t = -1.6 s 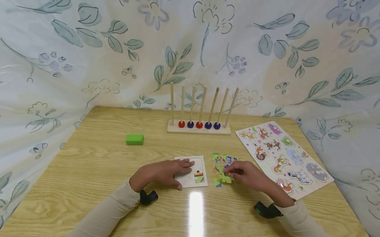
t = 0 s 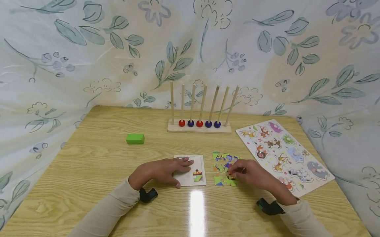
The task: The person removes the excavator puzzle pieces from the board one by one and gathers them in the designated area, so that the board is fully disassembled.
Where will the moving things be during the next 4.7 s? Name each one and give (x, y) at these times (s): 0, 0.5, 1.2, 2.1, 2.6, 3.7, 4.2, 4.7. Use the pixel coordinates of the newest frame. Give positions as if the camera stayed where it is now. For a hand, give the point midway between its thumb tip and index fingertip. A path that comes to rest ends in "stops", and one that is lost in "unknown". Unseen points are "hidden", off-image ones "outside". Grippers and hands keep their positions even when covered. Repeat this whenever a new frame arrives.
excavator puzzle piece, green with orange and black: (198, 176) (198, 176) (198, 176) (197, 176) (197, 176) (217, 175) (232, 176) (242, 180)
right hand: (232, 174) (220, 172) (206, 173) (199, 174) (198, 173) (217, 171) (236, 173) (243, 176)

